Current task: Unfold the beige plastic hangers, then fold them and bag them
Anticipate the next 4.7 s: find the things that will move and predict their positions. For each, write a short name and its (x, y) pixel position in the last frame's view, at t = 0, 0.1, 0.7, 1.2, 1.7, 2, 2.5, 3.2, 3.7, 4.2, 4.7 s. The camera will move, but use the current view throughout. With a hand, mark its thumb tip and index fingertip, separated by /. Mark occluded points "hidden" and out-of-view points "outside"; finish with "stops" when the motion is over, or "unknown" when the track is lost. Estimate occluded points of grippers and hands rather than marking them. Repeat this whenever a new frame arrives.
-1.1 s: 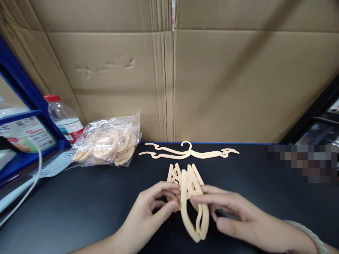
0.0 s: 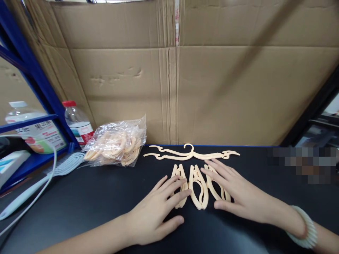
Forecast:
beige folding plastic hanger: (216, 185) (216, 186) (214, 184) (215, 183) (214, 183) (209, 182) (211, 184) stops
beige folding plastic hanger: (192, 156) (192, 156) (192, 156) (192, 156) (192, 156) (192, 156) (192, 156) (195, 156) (197, 149) (202, 144) (191, 154)
beige folding plastic hanger: (179, 185) (180, 185) (179, 183) (178, 181) (175, 180) (173, 180) (173, 182) (174, 184) stops
left hand: (179, 219)/(193, 192) (180, 220)/(193, 192) (180, 220)/(194, 194) (180, 216)/(194, 191) (179, 213)/(193, 188) (180, 215)/(194, 192) (170, 193)/(178, 186) (167, 188)/(176, 185) (166, 183)/(171, 181) (161, 170)/(159, 157) (164, 175)/(169, 160)
right hand: (215, 204)/(204, 170) (212, 213)/(199, 176) (208, 215)/(194, 183) (204, 202)/(192, 179) (213, 191)/(201, 172) (213, 192)/(201, 182) (228, 158)/(221, 153) (222, 163)/(217, 160) (224, 159)/(224, 160) (228, 158)/(224, 156) (223, 167)/(217, 163)

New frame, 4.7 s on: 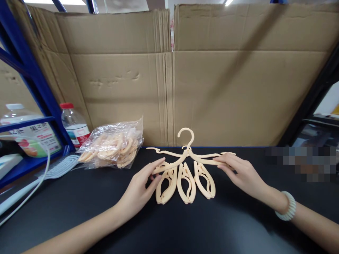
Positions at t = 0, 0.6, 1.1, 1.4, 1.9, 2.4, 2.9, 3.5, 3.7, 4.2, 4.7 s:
beige folding plastic hanger: (188, 154) (188, 156) (188, 156) (185, 154) (195, 204) (189, 204) (189, 204) (187, 200) (188, 204) (222, 172) (217, 175)
left hand: (160, 175)/(165, 159) (160, 174)/(163, 164) (160, 174)/(164, 164) (161, 173)/(163, 163) (170, 181)/(168, 175) (178, 190)/(173, 186) (183, 200)/(184, 188) (182, 195)/(180, 191) (183, 199)/(181, 194) (176, 202)/(184, 188) (182, 230)/(191, 198)
right hand: (220, 165)/(213, 162) (230, 159)/(220, 158) (230, 162)/(217, 155) (220, 162)/(217, 155) (219, 168)/(222, 163) (205, 216)/(188, 203) (211, 241)/(189, 204) (210, 230)/(195, 216) (211, 238)/(192, 222) (219, 165)/(225, 177) (218, 182)/(226, 183)

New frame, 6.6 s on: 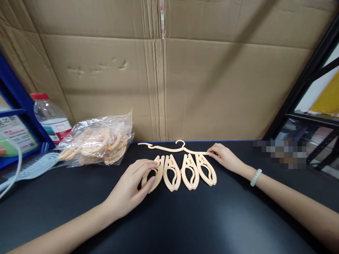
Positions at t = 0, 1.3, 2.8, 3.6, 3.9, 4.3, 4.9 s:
beige folding plastic hanger: (183, 149) (179, 147) (180, 206) (181, 209) (180, 207) (187, 203) (220, 166)
left hand: (153, 177)/(159, 169) (155, 174)/(151, 152) (170, 189)/(164, 187) (174, 200)/(174, 198) (174, 196)/(171, 195) (172, 197)/(173, 182) (170, 210)/(177, 181)
right hand: (209, 152)/(207, 154) (217, 149)/(213, 150) (201, 180)/(199, 172) (197, 223)/(180, 204) (195, 217)/(189, 222) (197, 201)/(189, 205) (209, 178)/(207, 159)

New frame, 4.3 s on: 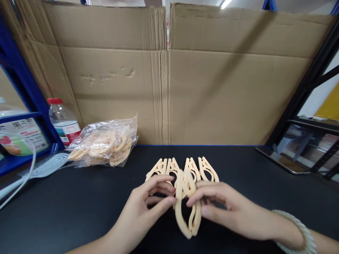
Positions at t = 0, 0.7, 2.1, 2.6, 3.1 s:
beige folding plastic hanger: (209, 171) (208, 174) (197, 158) stops
beige folding plastic hanger: (188, 202) (221, 170) (210, 156) stops
beige folding plastic hanger: (156, 173) (157, 174) (152, 158) stops
beige folding plastic hanger: (173, 171) (175, 176) (168, 157) stops
left hand: (174, 198)/(175, 183) (172, 212)/(179, 183) (154, 188)/(160, 168) stops
right hand: (198, 202)/(190, 206) (210, 182)/(208, 163) (285, 147)/(285, 149) unknown

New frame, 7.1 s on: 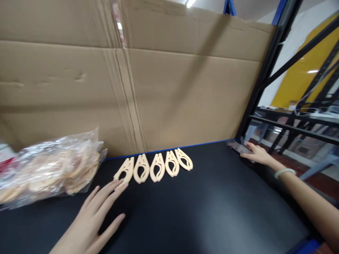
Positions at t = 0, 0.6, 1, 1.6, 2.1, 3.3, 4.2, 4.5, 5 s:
beige folding plastic hanger: (172, 164) (172, 164) (172, 164) (172, 164) (172, 164) (172, 164) (171, 164) (186, 164) outside
beige folding plastic hanger: (184, 159) (184, 159) (184, 159) (184, 159) (188, 162) (163, 221) (168, 207) stops
clear plastic bag: (53, 161) (33, 170) (35, 173) (159, 218) (167, 214) (159, 230) (161, 234) (160, 234) (155, 231)
left hand: (119, 214)/(126, 186) (39, 183)/(20, 166) (63, 182)/(69, 167) outside/(138, 231) (127, 243)/(146, 245) outside/(155, 233) outside/(156, 241) outside/(155, 244) outside/(154, 237)
right hand: (240, 153)/(244, 143) (132, 155)/(118, 147) (91, 149)/(92, 149) (185, 159)/(176, 159) (196, 158)/(189, 158) outside (177, 159)/(165, 158) (195, 165)/(188, 165) unknown

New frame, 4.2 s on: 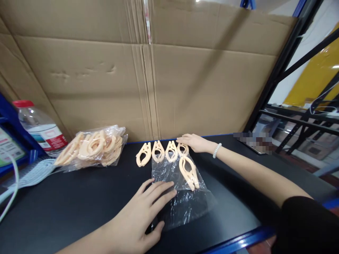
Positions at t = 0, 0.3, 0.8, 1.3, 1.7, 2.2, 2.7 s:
beige folding plastic hanger: (171, 152) (171, 152) (171, 152) (171, 152) (172, 153) (200, 151) (185, 184)
beige folding plastic hanger: (183, 149) (196, 149) (203, 214) (163, 180) stops
clear plastic bag: (181, 192) (180, 191) (177, 189) (174, 188) (179, 193) (180, 190) (177, 188)
left hand: (154, 221)/(179, 195) (153, 223)/(178, 196) (155, 225)/(177, 191) (153, 228)/(177, 192) (153, 228)/(177, 192) (154, 224)/(176, 191) (155, 221)/(177, 187)
right hand: (189, 144)/(178, 143) (205, 150)/(198, 150) outside/(223, 246) (172, 203)/(174, 201) (177, 146)/(167, 147) (217, 152)/(209, 148) (195, 212)/(194, 215)

